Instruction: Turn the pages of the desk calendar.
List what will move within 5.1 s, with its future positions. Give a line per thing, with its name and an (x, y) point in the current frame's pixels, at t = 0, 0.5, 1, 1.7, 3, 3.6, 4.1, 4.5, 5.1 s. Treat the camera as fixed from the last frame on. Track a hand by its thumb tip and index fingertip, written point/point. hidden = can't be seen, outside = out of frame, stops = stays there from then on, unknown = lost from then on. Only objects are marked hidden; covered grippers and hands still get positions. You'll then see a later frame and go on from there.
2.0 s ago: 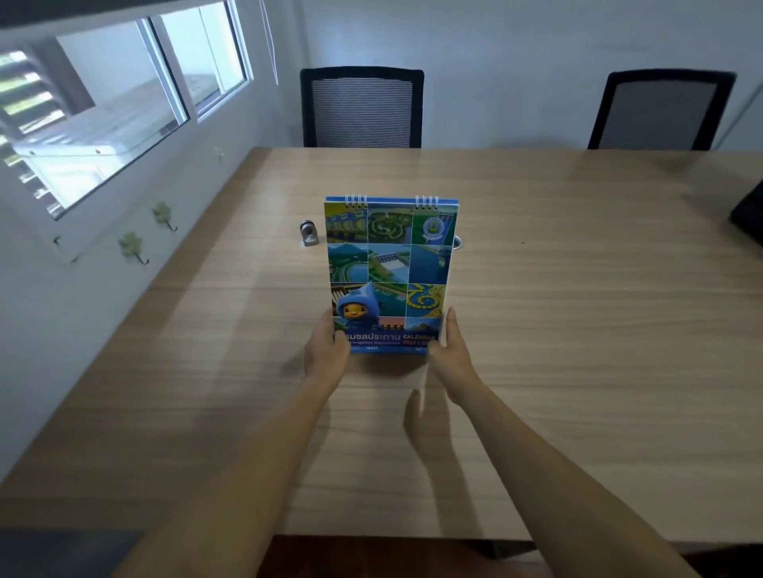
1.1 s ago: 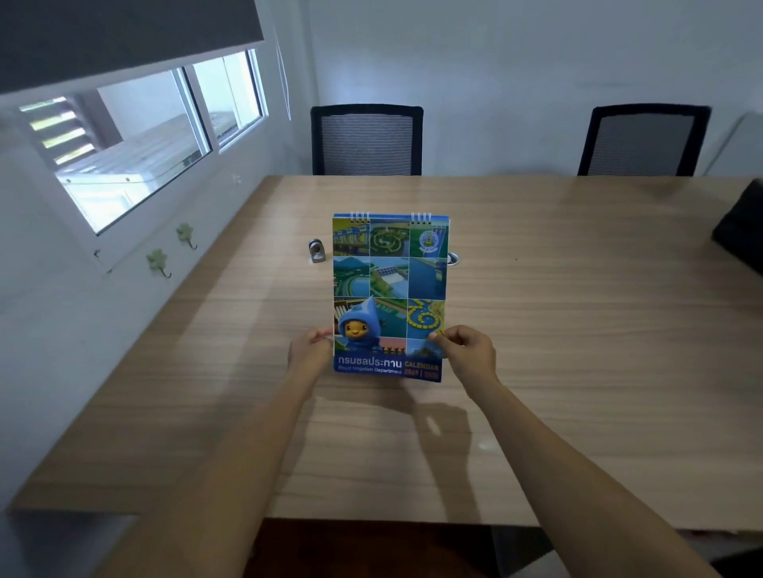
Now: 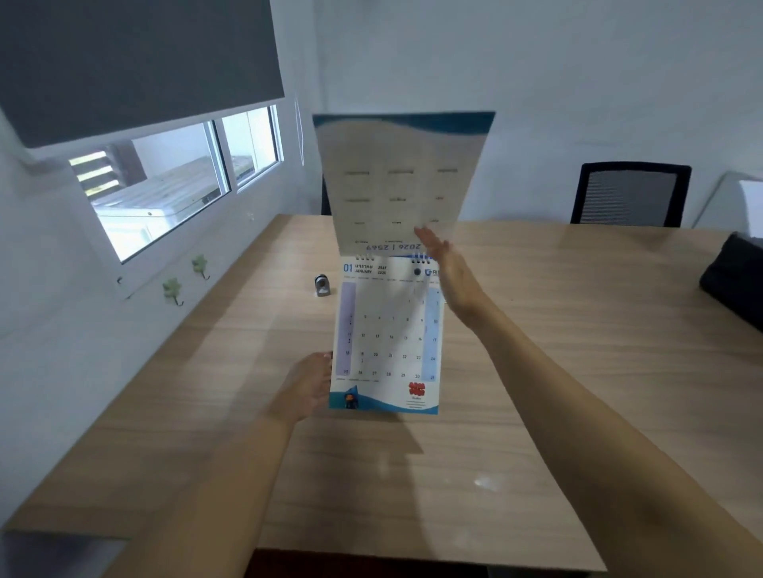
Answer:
left hand: (333, 355)/(343, 357) (338, 358)/(350, 356) (340, 359)/(350, 361) (308, 253)/(349, 261) (349, 306)/(363, 310) (332, 299)/(351, 333) (279, 228)/(345, 256) (365, 228)/(367, 234) (326, 266)/(323, 269)
right hand: (434, 240)/(416, 227) (400, 267)/(415, 241) (463, 342)/(431, 346) (509, 249)/(438, 258) (453, 313)/(431, 315) (452, 320)/(432, 339) (479, 257)/(451, 262) (419, 255)/(427, 235) (436, 269)/(460, 259)

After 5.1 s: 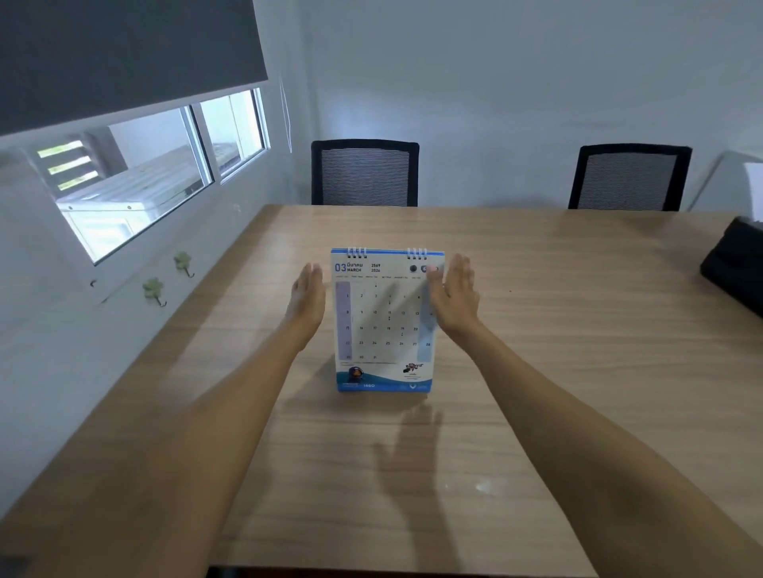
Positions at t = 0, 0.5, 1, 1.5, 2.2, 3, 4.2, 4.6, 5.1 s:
left hand: (314, 265)/(312, 267) (327, 298)/(341, 306) (278, 244)/(328, 271) (353, 237)/(363, 246) (337, 284)/(373, 291) (292, 249)/(331, 290) (320, 287)/(321, 300) (322, 297)/(329, 311) (289, 250)/(323, 291)
right hand: (432, 266)/(457, 254) (451, 307)/(426, 314) (488, 249)/(431, 272) (400, 268)/(416, 235) (433, 303)/(418, 305) (474, 265)/(434, 293) (441, 284)/(421, 296) (445, 290)/(425, 307) (472, 267)/(444, 291)

